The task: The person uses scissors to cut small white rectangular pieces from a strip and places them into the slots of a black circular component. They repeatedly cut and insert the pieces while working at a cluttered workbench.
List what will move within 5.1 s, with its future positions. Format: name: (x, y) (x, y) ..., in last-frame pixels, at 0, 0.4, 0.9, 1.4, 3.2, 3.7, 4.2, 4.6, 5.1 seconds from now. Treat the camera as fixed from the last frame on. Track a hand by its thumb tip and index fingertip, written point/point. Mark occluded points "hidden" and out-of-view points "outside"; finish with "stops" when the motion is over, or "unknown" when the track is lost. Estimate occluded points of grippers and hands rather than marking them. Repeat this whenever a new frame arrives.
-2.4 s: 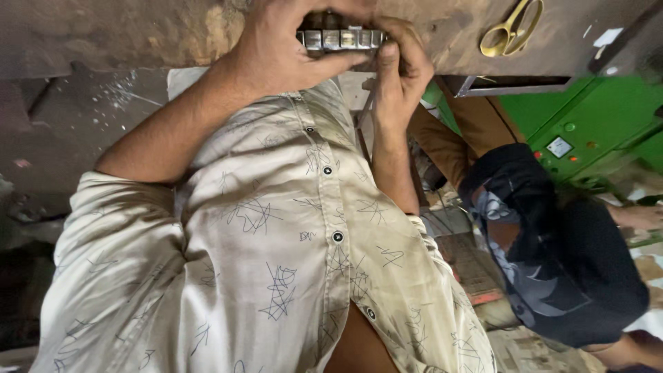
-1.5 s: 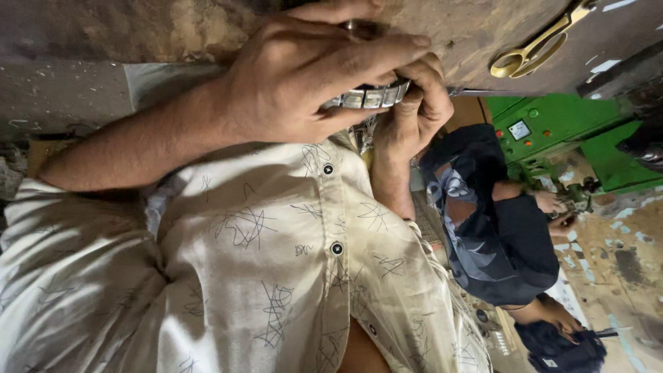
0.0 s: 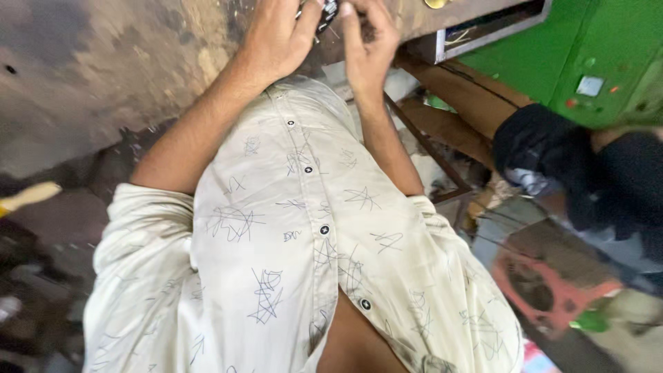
black circular slotted stator with shaft: (323, 12) (319, 9) outside outside stops
long white strip: hidden outside outside outside outside outside outside outside (422, 16)
small white rectangular piece: hidden outside (366, 21) (395, 24) outside (322, 20) (280, 54) (314, 42) (400, 46)
left hand: outside outside outside (391, 28)/(387, 15) outside (323, 20)/(323, 11) (281, 55)/(280, 39) (314, 45)/(317, 32) (399, 47)/(399, 37)
right hand: (350, 9)/(350, 7) outside (372, 20)/(373, 25) (413, 26)/(409, 19) unknown

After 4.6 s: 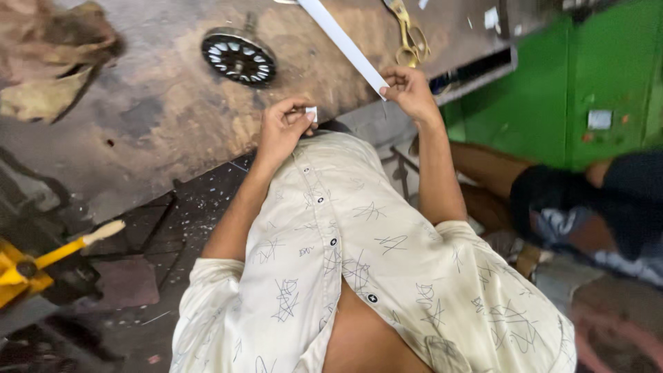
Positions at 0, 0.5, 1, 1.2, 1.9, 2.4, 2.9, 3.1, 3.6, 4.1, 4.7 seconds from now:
gold-handled scissors: (407, 34) (407, 34) hidden hidden hidden hidden hidden hidden hidden hidden (415, 93)
long white strip: (342, 44) (396, 85) (412, 83) (409, 84) (422, 104) (411, 97) (414, 94) (406, 101) (397, 94) (410, 73) (407, 57)
small white rectangular piece: (311, 114) (380, 108) (405, 105) (404, 99) (419, 110) (402, 111) (396, 115) (398, 114) (400, 104) (406, 79) hidden
left hand: (311, 116)/(313, 106) (379, 109)/(378, 101) (401, 105)/(393, 95) (401, 101)/(397, 94) (414, 113)/(410, 105) (396, 110)/(398, 100) (396, 115)/(399, 104) (397, 115)/(392, 100) (397, 106)/(393, 98) (403, 80)/(399, 75) (396, 54)/(396, 56)
right hand: (379, 90)/(379, 74) (403, 109)/(402, 101) (421, 82)/(416, 76) (418, 85)/(413, 80) (428, 107)/(427, 99) (422, 83)/(415, 88) (417, 85)/(412, 84) (408, 81)/(404, 89) (396, 80)/(393, 91) (410, 63)/(416, 53) (414, 107)/(420, 121)

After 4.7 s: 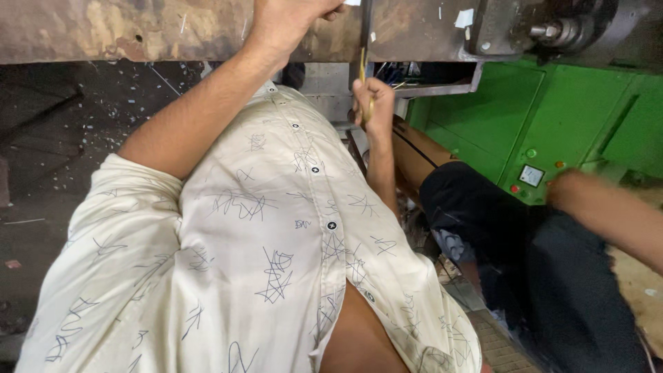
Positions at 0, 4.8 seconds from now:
gold-handled scissors: (364, 64) (347, 78)
right hand: (356, 81)/(357, 100) (340, 101)/(336, 107)

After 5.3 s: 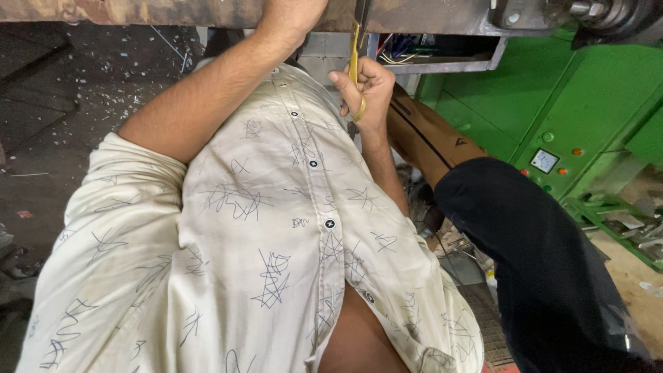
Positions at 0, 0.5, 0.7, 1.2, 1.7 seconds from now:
gold-handled scissors: (356, 50) (360, 40) (360, 32) (350, 30) (350, 29)

